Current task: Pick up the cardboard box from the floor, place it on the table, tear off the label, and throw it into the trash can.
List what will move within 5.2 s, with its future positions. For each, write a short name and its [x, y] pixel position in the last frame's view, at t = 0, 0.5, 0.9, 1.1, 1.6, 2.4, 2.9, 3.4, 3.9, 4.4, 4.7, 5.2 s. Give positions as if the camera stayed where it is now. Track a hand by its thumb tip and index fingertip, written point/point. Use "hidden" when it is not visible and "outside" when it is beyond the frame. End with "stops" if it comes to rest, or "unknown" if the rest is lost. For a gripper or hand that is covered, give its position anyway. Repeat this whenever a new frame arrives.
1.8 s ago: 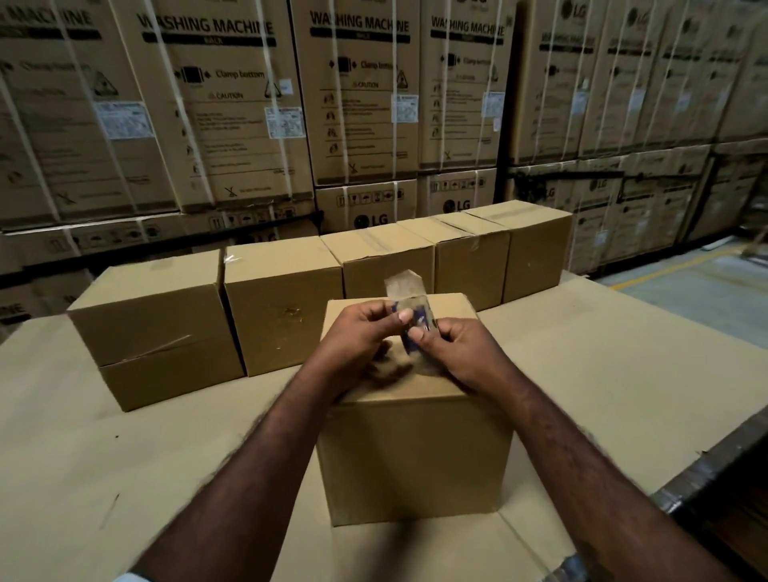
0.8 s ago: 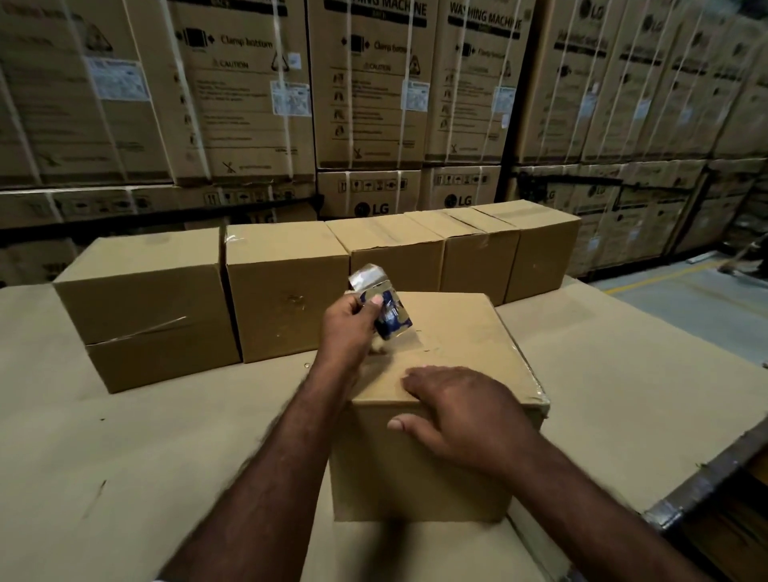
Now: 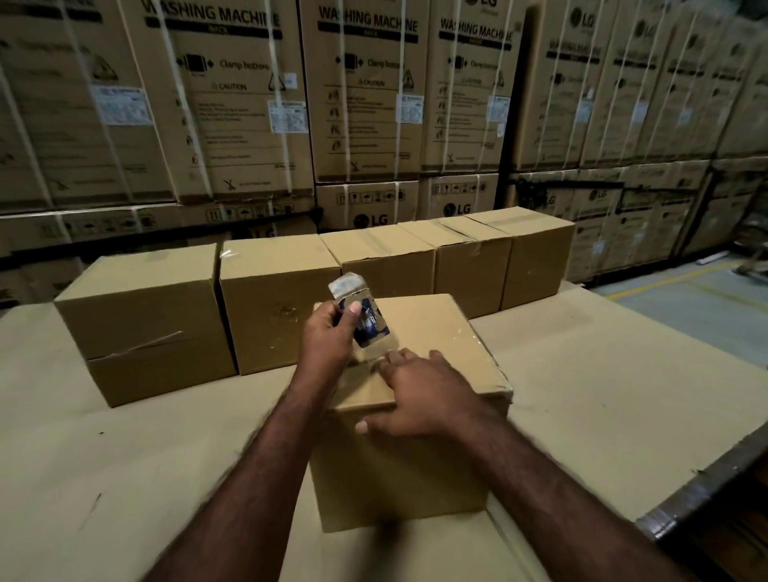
plain cardboard box: [408, 410] [417, 404] [340, 420] [209, 450] outside outside outside outside outside hidden hidden hidden
blue label with clear tape: [364, 317] [325, 291] [239, 369] [82, 396] outside outside outside outside [113, 418] outside outside outside
left hand: [353, 301]/[360, 303] [316, 285]/[324, 288] [224, 351]/[232, 351] [36, 372]/[52, 394] outside outside outside outside [61, 409]/[56, 419] outside outside outside
right hand: [356, 421]/[376, 366] [454, 355]/[471, 323] [367, 411]/[369, 343] [252, 440]/[256, 366] outside outside [32, 326]/[35, 296] outside [104, 422]/[70, 425] outside outside outside

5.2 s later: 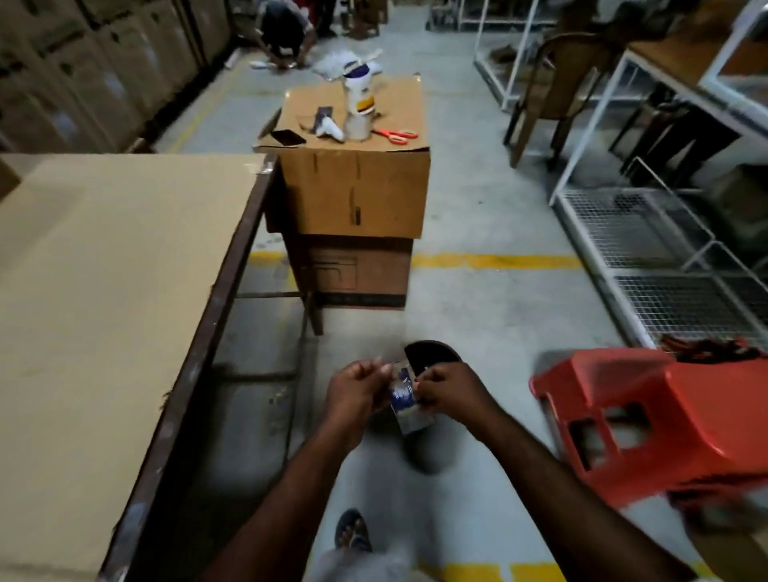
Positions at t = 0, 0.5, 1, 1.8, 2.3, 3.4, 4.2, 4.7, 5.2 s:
blue label with clear tape: [407, 396] [430, 323] [441, 344] [461, 320] hidden hidden hidden hidden hidden
taped cardboard box: hidden hidden hidden hidden outside outside outside outside [635, 479]
left hand: [390, 368]/[390, 369] [418, 324]/[418, 323] [433, 335]/[434, 334] [466, 306]/[465, 310] [560, 365]/[559, 370] outside outside outside [740, 458]/[701, 469]
right hand: [419, 393]/[414, 396] [440, 336]/[438, 335] [446, 345]/[444, 352] [488, 315]/[486, 324] [607, 409]/[601, 409] outside outside outside outside

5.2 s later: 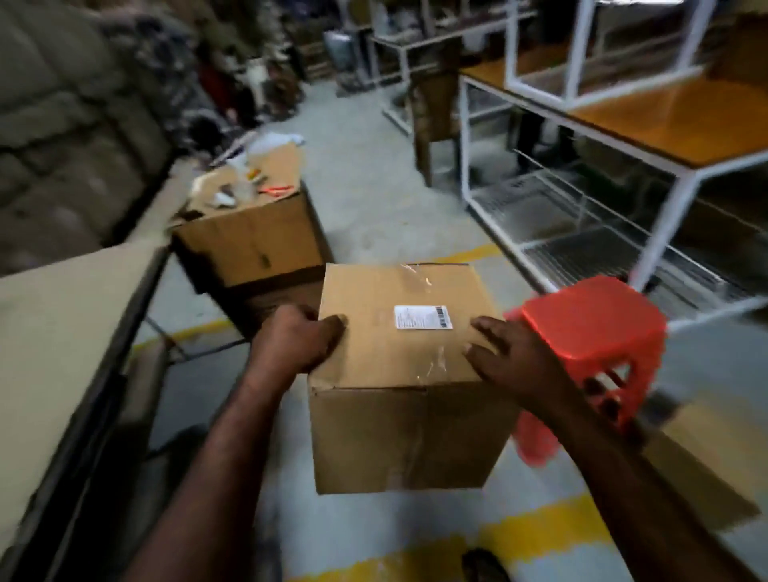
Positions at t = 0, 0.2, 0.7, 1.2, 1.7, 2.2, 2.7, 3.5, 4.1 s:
taped cardboard box: [410, 372] [298, 324] outside outside outside outside outside outside outside
white barcode label with clear tape: [422, 317] [289, 266] outside outside outside outside outside outside outside
left hand: [342, 314]/[330, 330] [198, 283]/[176, 292] outside outside outside outside outside outside outside
right hand: [459, 350]/[469, 324] [331, 277]/[335, 251] outside outside outside outside outside outside outside

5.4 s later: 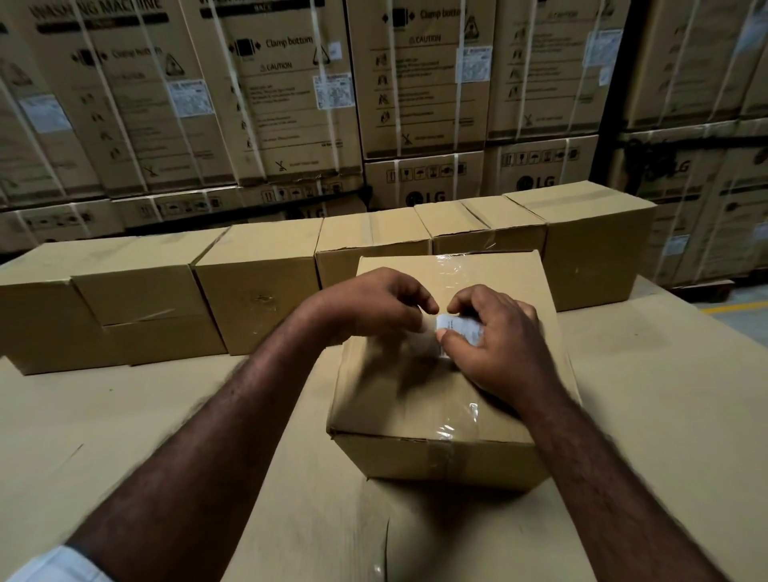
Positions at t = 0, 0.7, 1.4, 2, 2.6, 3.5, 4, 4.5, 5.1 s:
taped cardboard box: [450, 370] [446, 373] [445, 364] [444, 366] [438, 368] [438, 376] [437, 382] [424, 393] [498, 349]
white barcode label with clear tape: [458, 329] [458, 311] [437, 215] [407, 216] [404, 220] [398, 221] [408, 222] [390, 224] [467, 262]
left hand: [421, 324]/[435, 316] [446, 288]/[439, 290] [417, 218]/[415, 222] [391, 222]/[385, 229] [389, 223]/[383, 230] [383, 226]/[377, 235] [388, 227]/[382, 233] [366, 236]/[369, 243] [439, 268]/[435, 276]
right hand: [441, 330]/[451, 312] [503, 283]/[495, 320] [449, 375]/[448, 359] [394, 394]/[426, 334] [380, 415]/[418, 348] [353, 379]/[416, 320] [397, 344]/[448, 290] [465, 399]/[480, 381] [581, 322]/[642, 268]

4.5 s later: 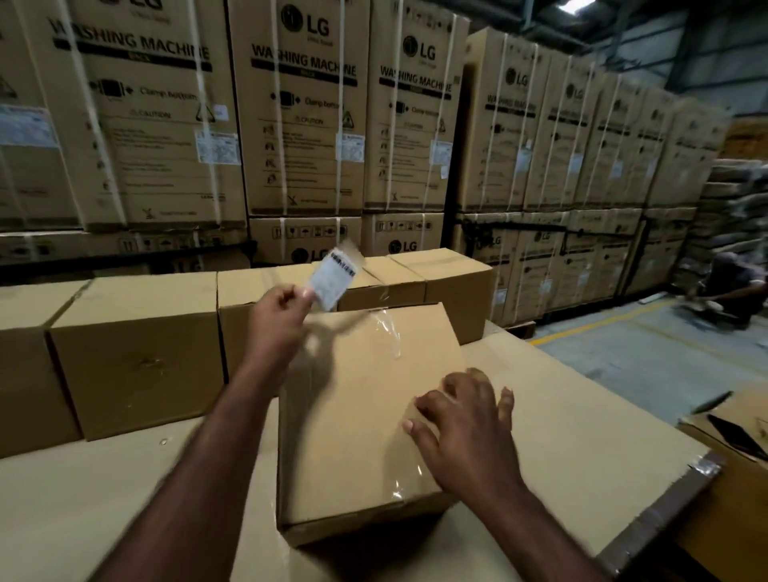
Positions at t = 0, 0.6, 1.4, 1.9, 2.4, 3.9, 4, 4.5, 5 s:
taped cardboard box: [374, 420] [441, 369] [585, 164] [523, 185] [484, 213] [458, 216] [458, 216] [458, 216] hidden
white barcode label with clear tape: [332, 277] [413, 307] [600, 146] [533, 185] [487, 218] [530, 252] [538, 274] [623, 390] outside
left hand: [308, 287]/[310, 294] [390, 312]/[386, 319] [564, 144]/[557, 149] [515, 188]/[509, 190] [475, 224]/[474, 224] [514, 244]/[514, 244] [522, 264]/[515, 257] [619, 364]/[603, 353] outside
right hand: [408, 420]/[414, 404] [485, 346]/[512, 308] [593, 184]/[618, 167] [534, 200]/[555, 179] [497, 227]/[512, 210] [537, 250]/[535, 247] [550, 272]/[545, 270] [638, 393]/[640, 401] outside

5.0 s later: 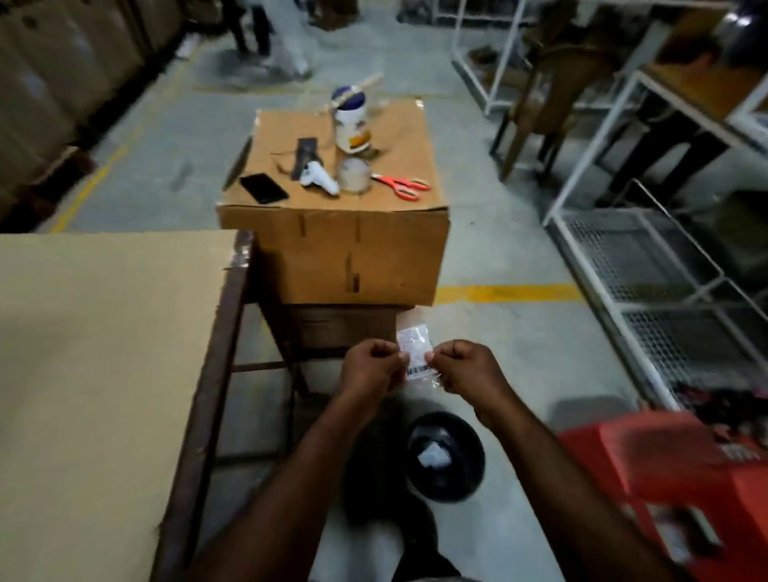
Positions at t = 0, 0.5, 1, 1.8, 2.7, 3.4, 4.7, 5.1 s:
white barcode label with clear tape: [416, 350] [479, 431] [471, 448] hidden hidden hidden hidden hidden
left hand: [407, 359]/[402, 359] [468, 414]/[463, 420] [449, 430]/[443, 438] [601, 499]/[596, 501] outside unknown
right hand: [426, 359]/[432, 367] [486, 428]/[487, 440] [481, 459]/[477, 464] [668, 573]/outside unknown

